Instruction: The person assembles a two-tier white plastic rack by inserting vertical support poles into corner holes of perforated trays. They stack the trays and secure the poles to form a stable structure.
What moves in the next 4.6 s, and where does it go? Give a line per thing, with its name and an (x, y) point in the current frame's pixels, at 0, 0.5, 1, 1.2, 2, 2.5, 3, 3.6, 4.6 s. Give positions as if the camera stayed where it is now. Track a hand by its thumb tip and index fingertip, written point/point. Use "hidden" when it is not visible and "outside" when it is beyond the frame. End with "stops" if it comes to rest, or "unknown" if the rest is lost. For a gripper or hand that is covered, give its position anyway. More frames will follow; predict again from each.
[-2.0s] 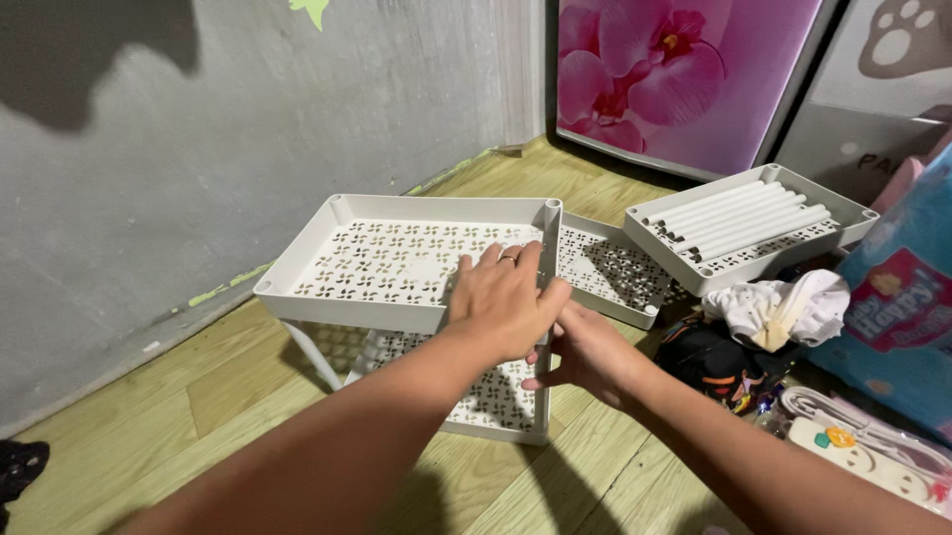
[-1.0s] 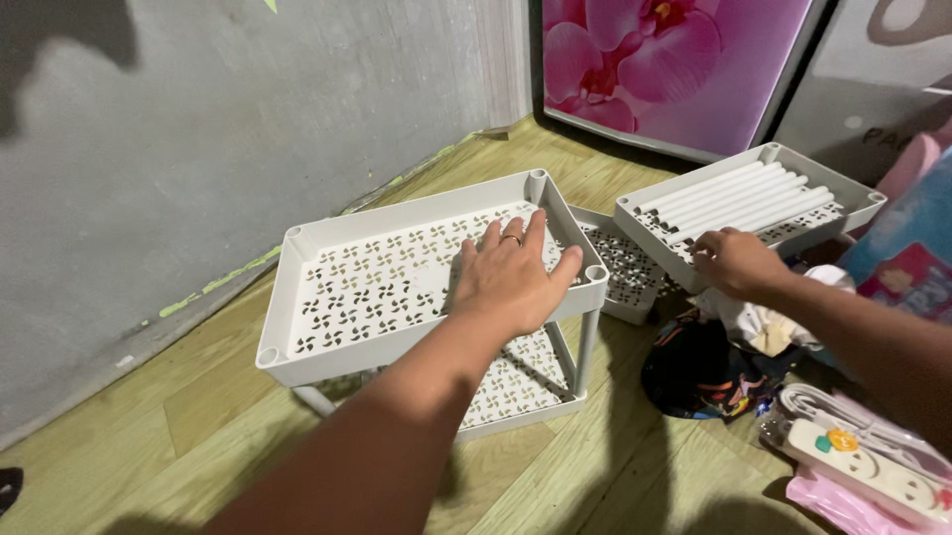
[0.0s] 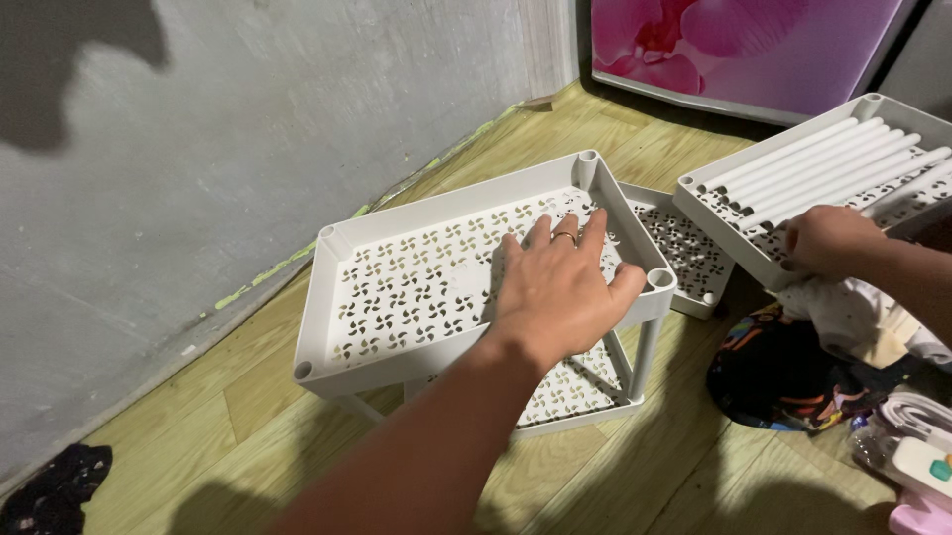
white two-tier plastic rack: (476, 297) (476, 294) (474, 299) (469, 296) (476, 307) (471, 310) (466, 309) stops
white plastic support pole: (897, 192) (908, 176) (928, 150) outside (852, 188) (862, 147) (840, 146) hidden hidden
left hand: (627, 268)/(591, 208) (628, 268)/(594, 211) (626, 272)/(590, 240) (615, 278)/(591, 257) (622, 304)/(608, 271) (628, 298)/(606, 281) (623, 301)/(603, 286) (626, 298)/(587, 320) (626, 309)/(588, 318)
right hand: (786, 265)/(790, 254) (787, 213)/(790, 199) outside outside outside outside outside (671, 70)/(752, 138) (636, 149)/(700, 205)

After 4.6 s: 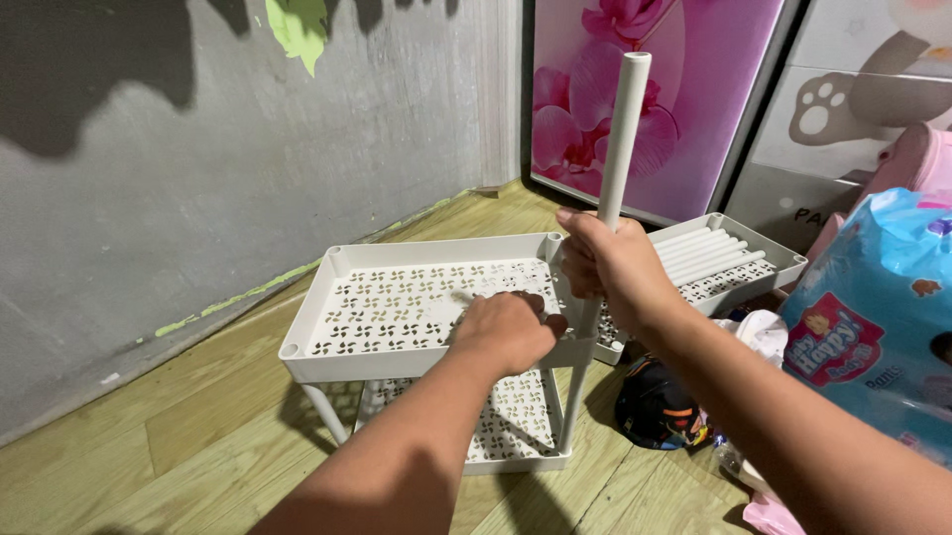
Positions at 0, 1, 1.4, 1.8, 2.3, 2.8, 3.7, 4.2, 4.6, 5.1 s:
white two-tier plastic rack: (434, 330) (435, 333) (440, 330) (438, 329) (443, 324) (445, 323) (445, 321) (453, 318) (453, 316) (460, 325)
left hand: (558, 328)/(530, 340) (632, 30)/(664, 99) (655, 49)/(639, 116) (650, 48)/(630, 121) (648, 37)/(633, 123) (661, 36)/(649, 115) (665, 59)/(645, 127) (653, 65)/(622, 133) (652, 48)/(632, 129) (648, 201)/(647, 211)
right hand: (564, 215)/(601, 251) (574, 228)/(609, 252) (574, 222)/(603, 255) (572, 230)/(606, 259) (571, 234)/(599, 262) (578, 237)/(607, 264) (577, 247)/(608, 271) (577, 257)/(602, 273) (574, 250)/(601, 269) (576, 258)/(605, 270)

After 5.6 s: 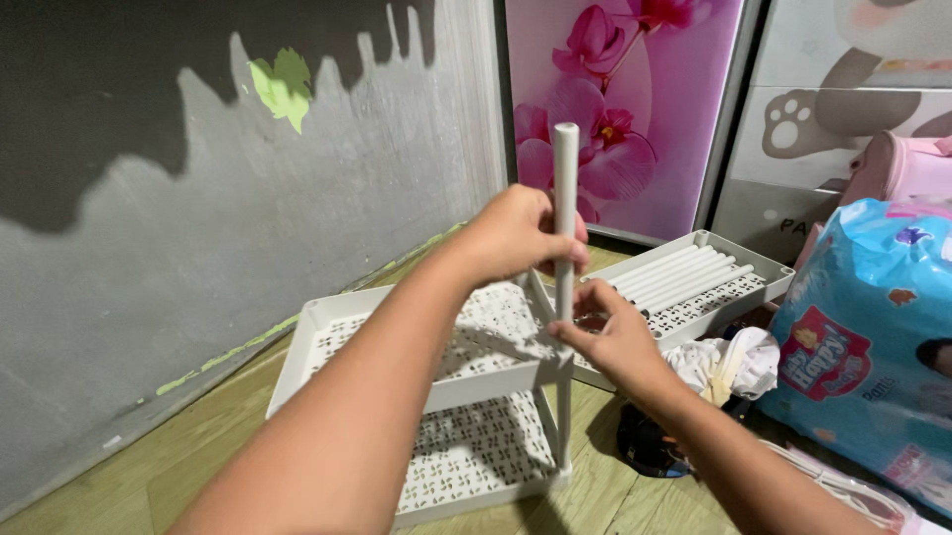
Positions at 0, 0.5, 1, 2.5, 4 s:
white two-tier plastic rack: (431, 379) (413, 340) (394, 343) (439, 344) (437, 346)
white plastic support pole: (565, 245) (497, 188) (504, 192) (429, 162) (426, 172)
left hand: (579, 252)/(580, 243) (491, 193)/(496, 182) (409, 344)/(414, 338) (492, 274)/(483, 289) (494, 282)/(479, 272)
right hand: (558, 327)/(568, 312) (595, 343)/(599, 353) (614, 352)/(617, 344) (611, 326)/(619, 315) (632, 311)/(631, 304)

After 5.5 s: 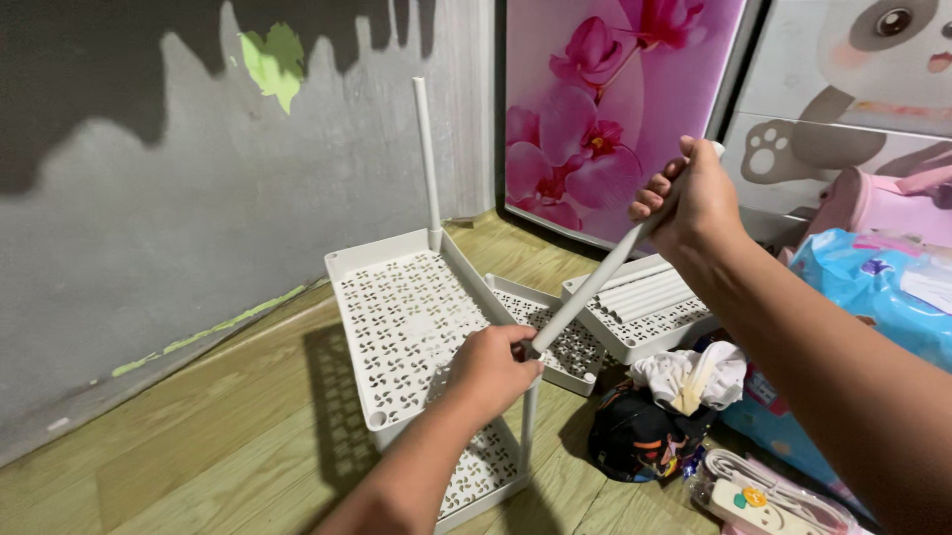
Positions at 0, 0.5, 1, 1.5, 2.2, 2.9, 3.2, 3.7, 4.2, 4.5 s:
white plastic support pole: (625, 250) (585, 246) (545, 248) (567, 248) (533, 249) (555, 243) stops
left hand: (541, 367)/(537, 336) (537, 371)/(530, 347) (535, 376)/(530, 366) (501, 264)/(509, 266) (553, 103)/(540, 154) (530, 309)/(484, 271) (541, 408)/(496, 338) (528, 398)/(483, 337) (530, 403)/(487, 356) (533, 398)/(491, 345)
right hand: (681, 142)/(680, 172) (620, 110)/(615, 164) (563, 98)/(552, 184) (532, 245)/(549, 282) (507, 277)/(519, 304) (525, 262)/(524, 278) (524, 260)/(527, 298) (519, 266)/(535, 302) (514, 263)/(541, 296) (515, 268)/(549, 296)

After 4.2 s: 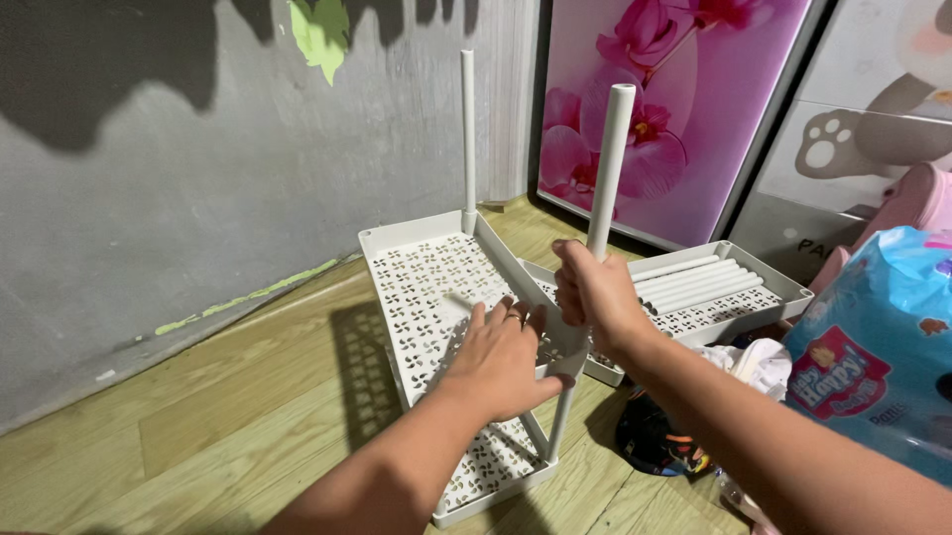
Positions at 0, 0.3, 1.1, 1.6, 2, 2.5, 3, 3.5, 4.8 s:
left hand: (569, 388)/(524, 338) (573, 383)/(529, 327) (570, 382)/(529, 325) (570, 320)/(534, 328) (604, 59)/(613, 131) (622, 54)/(632, 121) (623, 66)/(630, 132) (616, 79)/(621, 143) (566, 366)/(547, 335)
right hand: (560, 244)/(587, 279) (561, 249)/(596, 279) (559, 271)/(596, 297) (663, 64)/(626, 166) (616, 79)/(611, 150) (630, 78)/(599, 127) (632, 97)/(601, 137) (623, 103)/(604, 145) (688, 287)/(689, 287)

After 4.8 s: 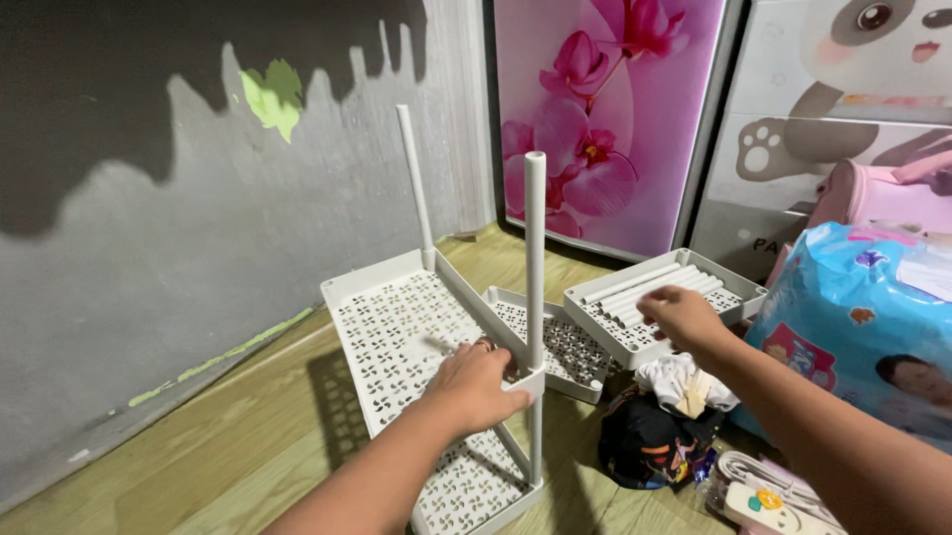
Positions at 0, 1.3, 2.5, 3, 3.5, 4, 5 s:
white two-tier plastic rack: (427, 364) (430, 336) (434, 336) (429, 331) (428, 328) (409, 339) (392, 399)
white plastic support pole: (415, 178) (379, 179) (377, 175) (377, 175) (368, 173) (339, 183) (209, 259)
white plastic support pole: (535, 263) (536, 194) (540, 199) (540, 199) (538, 203) (525, 206) (469, 205)
white plastic support pole: (684, 297) (684, 297) (675, 295) (648, 273) (710, 294) (689, 289) (609, 261)
left hand: (527, 400)/(508, 370) (547, 313)/(508, 280) (549, 315)/(510, 278) (550, 326)/(505, 275) (485, 401)/(491, 357) (444, 415)/(438, 387) (519, 383)/(502, 382)
right hand: (640, 305)/(643, 303) (651, 354)/(637, 332) (636, 325)/(630, 319) (636, 245)/(637, 233) (721, 205)/(708, 200) (733, 202)/(725, 214) (709, 133)/(660, 197)

